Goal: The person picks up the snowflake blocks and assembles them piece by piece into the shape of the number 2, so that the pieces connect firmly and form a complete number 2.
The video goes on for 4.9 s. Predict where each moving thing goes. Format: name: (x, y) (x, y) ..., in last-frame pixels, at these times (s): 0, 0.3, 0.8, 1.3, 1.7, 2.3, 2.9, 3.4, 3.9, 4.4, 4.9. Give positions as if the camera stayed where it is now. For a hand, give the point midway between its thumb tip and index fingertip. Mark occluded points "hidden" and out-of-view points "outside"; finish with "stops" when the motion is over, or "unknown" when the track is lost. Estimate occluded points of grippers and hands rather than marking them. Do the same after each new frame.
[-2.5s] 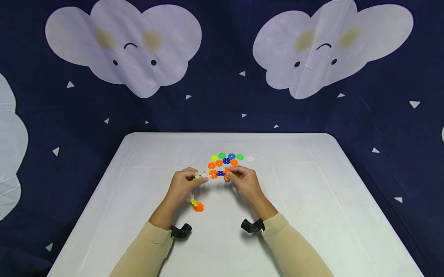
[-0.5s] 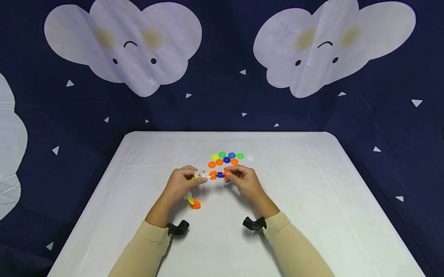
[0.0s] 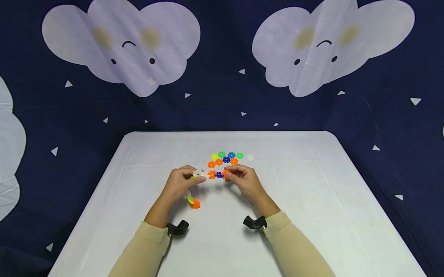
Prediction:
multicolored snowflake block chain: (199, 173) (199, 173) (198, 173) (197, 172) (194, 170) (190, 168) stops
orange snowflake block: (226, 175) (226, 176) (225, 178) (224, 177) (220, 174) (217, 172) stops
yellow snowflake block: (214, 157) (214, 157) (214, 157) (214, 157) (214, 157) (214, 157) (214, 157) (211, 159) (214, 159) (223, 162) (226, 173)
left hand: (204, 178) (205, 178) (205, 177) (203, 177) (199, 175) (195, 173) stops
right hand: (226, 173) (226, 174) (225, 174) (226, 174) (227, 168) (219, 161) (214, 158) (211, 157) (212, 159) (224, 161) (227, 171)

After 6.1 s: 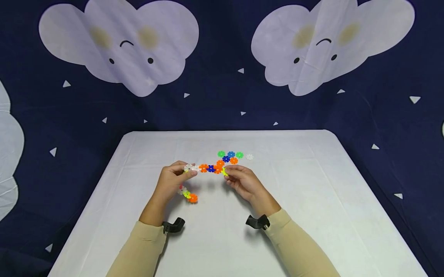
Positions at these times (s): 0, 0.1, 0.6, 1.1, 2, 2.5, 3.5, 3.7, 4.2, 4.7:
multicolored snowflake block chain: (190, 167) (190, 167) (191, 170) (191, 170) (198, 175) (197, 174) (198, 177) (197, 177) stops
orange snowflake block: (218, 169) (218, 169) (218, 171) (219, 172) (218, 169) (215, 170) (217, 168) (215, 166) (207, 156) (211, 160)
yellow snowflake block: (224, 172) (224, 172) (224, 173) (225, 173) (225, 172) (223, 172) (223, 169) (222, 165) (215, 151) (219, 157)
left hand: (195, 171) (195, 171) (195, 174) (198, 173) (211, 172) (214, 173) (216, 171) (214, 166) (206, 158) (209, 165)

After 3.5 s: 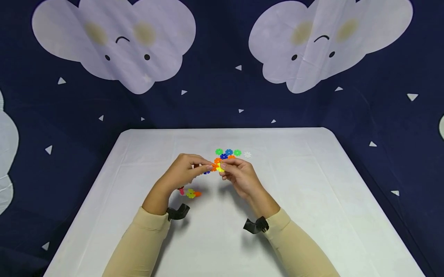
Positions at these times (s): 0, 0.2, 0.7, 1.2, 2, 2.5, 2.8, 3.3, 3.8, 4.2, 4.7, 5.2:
multicolored snowflake block chain: (196, 175) (195, 175) (190, 174) (192, 174) (191, 175) (190, 174) (191, 172) (194, 173) (191, 174) (189, 179) (189, 180) (190, 183)
orange snowflake block: (214, 166) (212, 164) (205, 154) (208, 158) (210, 163) (212, 165) stops
yellow snowflake block: (220, 167) (220, 162) (212, 149) (217, 155) (217, 160) (220, 162) (220, 164) (225, 165) (222, 168) stops
left hand: (213, 168) (211, 164) (203, 155) (207, 163) (207, 167) (209, 167) (210, 169) (212, 170) (210, 171) (207, 167) (206, 167) (208, 171)
right hand: (221, 163) (223, 160) (221, 161) (221, 162) (224, 160) (226, 158) (222, 161) (218, 166) (231, 156) (230, 158) (218, 165) (217, 168)

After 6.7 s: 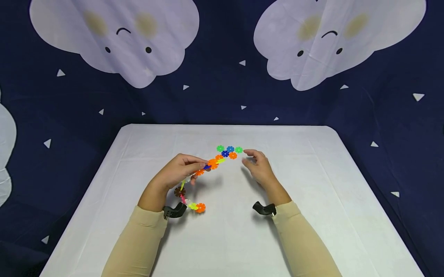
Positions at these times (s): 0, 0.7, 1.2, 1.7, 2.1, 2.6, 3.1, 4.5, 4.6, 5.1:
multicolored snowflake block chain: (190, 178) (188, 178) (187, 178) (187, 177) (187, 177) (187, 177) (187, 177) (192, 174) (192, 173) (191, 156)
orange snowflake block: (212, 164) (211, 164) (211, 163) (211, 164) (211, 164) (211, 164) (212, 165) (217, 170) (218, 167) (221, 158)
green snowflake block: (239, 150) (238, 151) (242, 154) (232, 154) (226, 157) (226, 159) (225, 160) (230, 167) (230, 167) (232, 161)
left hand: (207, 166) (206, 168) (206, 168) (206, 170) (206, 169) (206, 169) (206, 171) (207, 173) (206, 172) (199, 156)
right hand: (244, 156) (238, 150) (240, 152) (232, 152) (228, 154) (226, 156) (226, 158) (219, 171) (219, 170) (222, 160)

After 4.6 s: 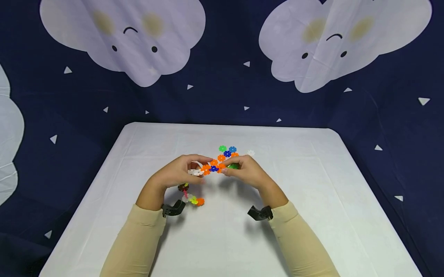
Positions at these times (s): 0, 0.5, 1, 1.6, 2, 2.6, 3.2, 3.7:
multicolored snowflake block chain: (195, 172) (195, 155) (200, 146) (206, 136) (213, 128) (218, 130) (221, 136) (213, 136)
orange snowflake block: (221, 167) (224, 158) (228, 153) (230, 150) (232, 148) (222, 159) (218, 164) (218, 163)
green snowflake block: (234, 166) (236, 161) (236, 161) (235, 162) (235, 161) (223, 171) (216, 176) (213, 175)
left hand: (209, 171) (202, 156) (195, 151) (193, 146) (193, 149) (187, 140) (190, 139) (195, 145)
right hand: (222, 170) (225, 160) (228, 154) (232, 150) (235, 149) (221, 161) (218, 169) (216, 168)

